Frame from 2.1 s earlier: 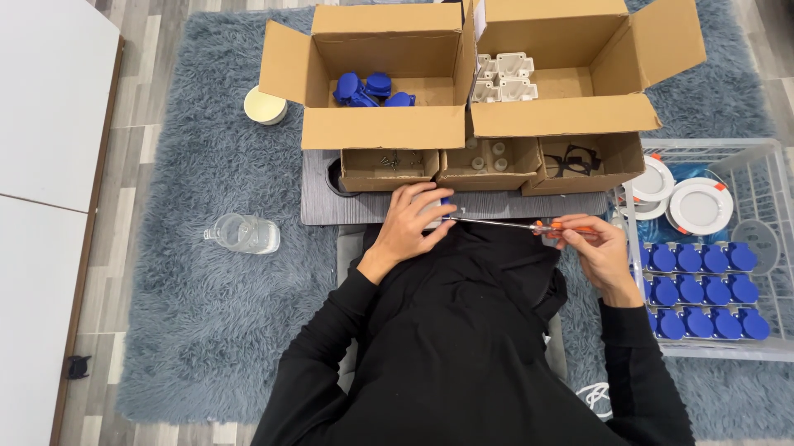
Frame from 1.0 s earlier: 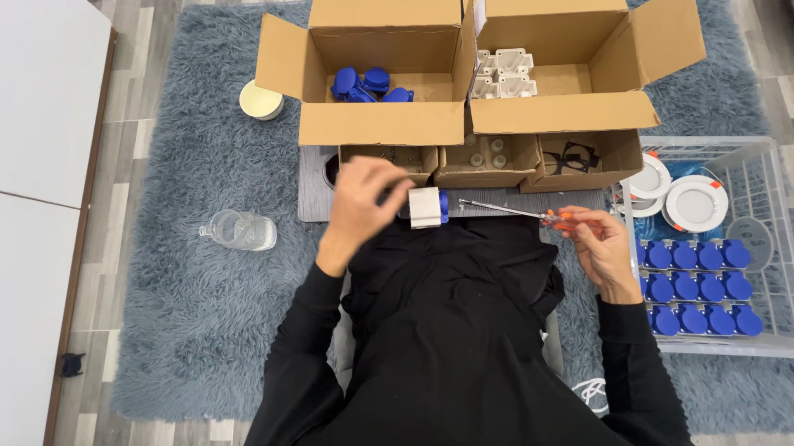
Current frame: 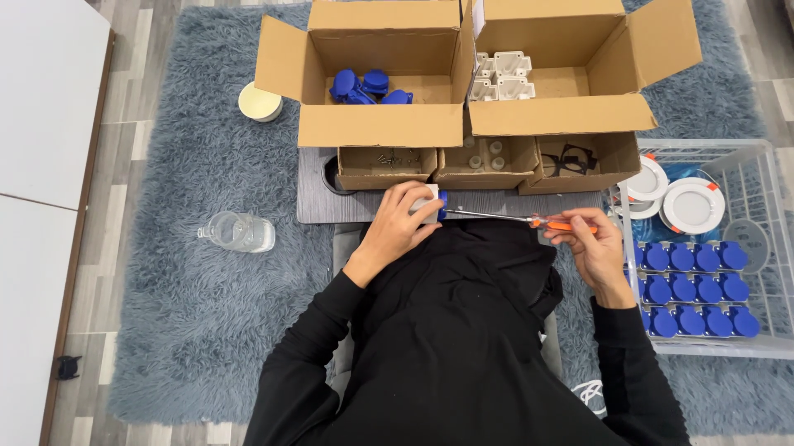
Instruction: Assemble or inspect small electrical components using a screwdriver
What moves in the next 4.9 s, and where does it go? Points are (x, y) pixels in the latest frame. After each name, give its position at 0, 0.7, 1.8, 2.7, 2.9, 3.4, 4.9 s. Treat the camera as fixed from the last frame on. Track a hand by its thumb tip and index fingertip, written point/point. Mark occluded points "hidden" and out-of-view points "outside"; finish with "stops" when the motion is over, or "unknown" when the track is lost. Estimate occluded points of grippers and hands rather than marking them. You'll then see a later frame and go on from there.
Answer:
right hand: (579, 217)/(568, 210) (571, 220)/(561, 214) (546, 232)/(548, 220) (552, 218)/(540, 219) (541, 228)/(543, 216) (548, 222)/(545, 213) (550, 223)/(544, 215)

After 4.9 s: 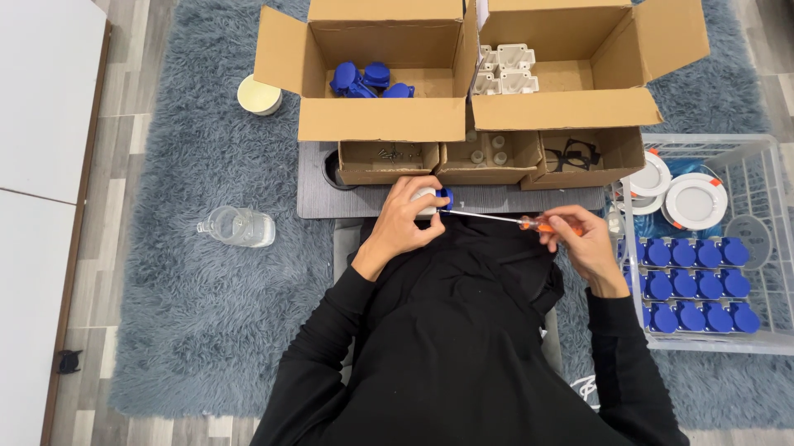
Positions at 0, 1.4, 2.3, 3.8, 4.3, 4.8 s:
orange-handled screwdriver: (516, 221) (536, 215) (528, 210) (519, 222) stops
left hand: (438, 215)/(446, 203) (422, 178)/(428, 177) (439, 218)/(439, 180) (446, 214)/(446, 204) stops
right hand: (553, 217)/(547, 209) (587, 214)/(575, 209) (579, 214)/(570, 204) (551, 232)/(551, 213) stops

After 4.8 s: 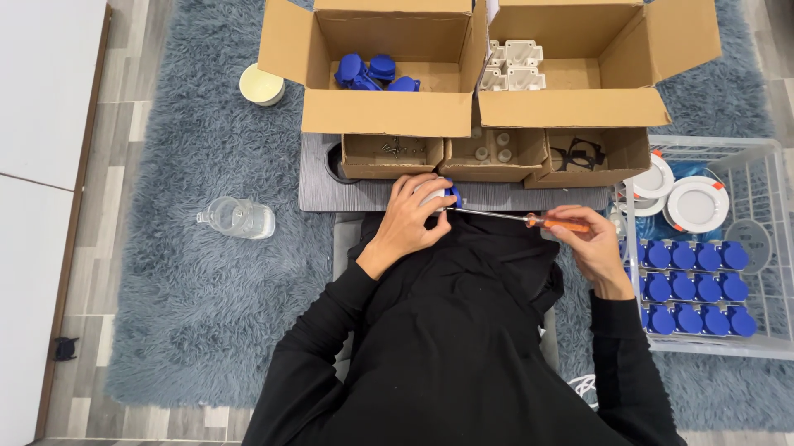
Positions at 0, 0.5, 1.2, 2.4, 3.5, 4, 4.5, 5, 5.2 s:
orange-handled screwdriver: (521, 218) (520, 216) (521, 219) (520, 225) (437, 250) (440, 246) (426, 251) (466, 251) (466, 251)
left hand: (446, 210)/(455, 199) (444, 211)/(454, 198) (446, 209)/(456, 197) (422, 181)/(424, 179) (582, 394)/(597, 414) (584, 394)/(599, 414) (519, 296)/(542, 292) (432, 220)/(458, 189) (432, 213)/(452, 199)
right hand: (554, 226)/(558, 214) (552, 221)/(554, 208) (557, 215)/(545, 211) (550, 232)/(548, 226) (470, 251)/(464, 243) (471, 251)/(466, 243) (492, 269)/(467, 249) (453, 272)/(449, 264) (417, 330)/(413, 330)

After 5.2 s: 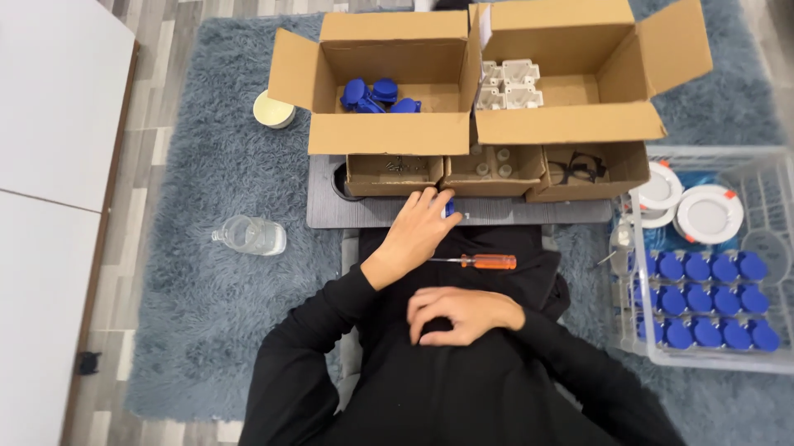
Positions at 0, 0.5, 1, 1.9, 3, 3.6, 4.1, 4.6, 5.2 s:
orange-handled screwdriver: (466, 260) (466, 260) (466, 260) (466, 260) (500, 250) (500, 242) (498, 240) (479, 256) (476, 263)
blue socket with flip lid: (449, 208) (456, 213) (450, 217) (448, 213) (396, 208) (394, 217) (388, 224) (385, 225) (378, 229)
left hand: (436, 228)/(454, 215) (446, 231)/(468, 212) (438, 237)/(454, 211) (451, 230)/(455, 198) (370, 200)/(401, 193) (411, 213)/(409, 209) (417, 209)/(410, 217) (417, 202)/(408, 225) (407, 208)/(399, 227)
right hand: (421, 342)/(417, 343) (407, 377)/(398, 383) (401, 340)/(393, 337) (406, 310)/(406, 310) (517, 278)/(511, 260) (508, 266)/(508, 253) (505, 261)/(508, 248) (483, 278)/(475, 272) (484, 281)/(470, 283)

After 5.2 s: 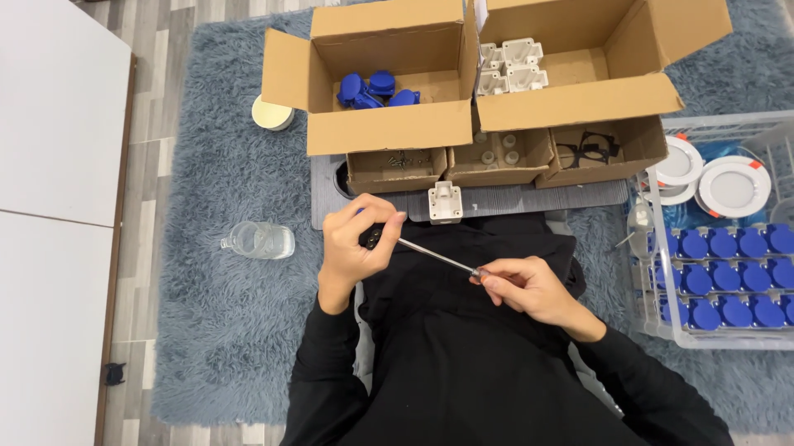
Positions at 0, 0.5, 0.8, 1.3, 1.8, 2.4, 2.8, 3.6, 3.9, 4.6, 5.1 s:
orange-handled screwdriver: (469, 269) (467, 269) (470, 266) (465, 276) (461, 270) (465, 261) (455, 263) (455, 254) (453, 251) (466, 255) (469, 256)
blue socket with flip lid: (373, 234) (377, 232) (377, 230) (381, 228) (372, 222) (378, 216) (376, 213) (375, 214) (370, 214) (381, 219) (437, 239)
left hand: (401, 210)/(395, 230) (403, 204)/(397, 224) (402, 203)/(396, 222) (411, 203)/(403, 225) (394, 195)/(393, 212) (405, 192)/(398, 213) (395, 187)/(393, 213) (387, 185)/(388, 214) (383, 186)/(385, 211) (414, 230)/(398, 200) (427, 219)/(457, 220)
right hand: (491, 277)/(477, 279) (485, 279)/(475, 275) (484, 279)/(482, 263) (487, 281)/(472, 291) (485, 276)/(470, 284) (477, 275)/(475, 258) (472, 273)/(462, 268) (475, 263)/(463, 259) (470, 262)/(462, 255) (486, 267)/(482, 251) (447, 273)/(449, 226)

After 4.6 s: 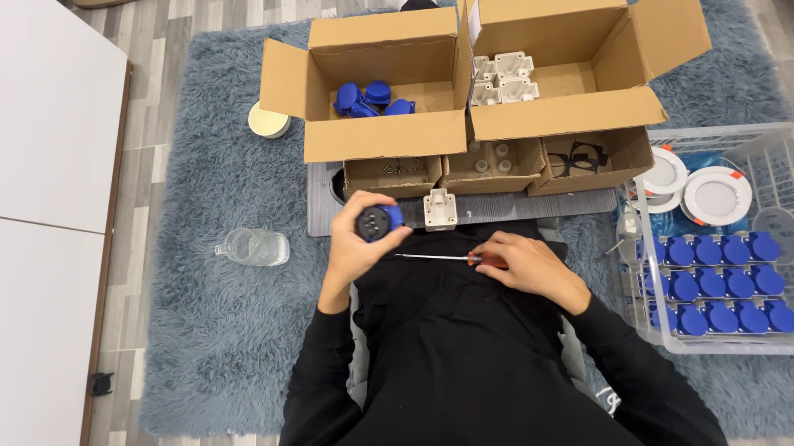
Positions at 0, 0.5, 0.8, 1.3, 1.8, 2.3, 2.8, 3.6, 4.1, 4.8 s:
blue socket with flip lid: (378, 222) (434, 242) (443, 252) (447, 253) (445, 259) (444, 265) (447, 238) (365, 115) hidden hidden
left hand: (411, 232)/(395, 203) (423, 221)/(452, 223) (427, 228)/(457, 237) (425, 229)/(456, 228) (425, 235)/(451, 258) (423, 232)/(443, 249) (446, 244)/(460, 212) (373, 121)/(355, 98) (424, 291)/(429, 287) (461, 417)/(459, 421)
right hand: (481, 270)/(478, 255) (443, 275)/(445, 228) (429, 264)/(432, 222) (430, 267)/(437, 227) (473, 255)/(457, 242) (435, 293)/(443, 246) (439, 245)/(446, 219) (489, 211)/(495, 188) (478, 241)/(477, 223) (476, 241)/(476, 226)

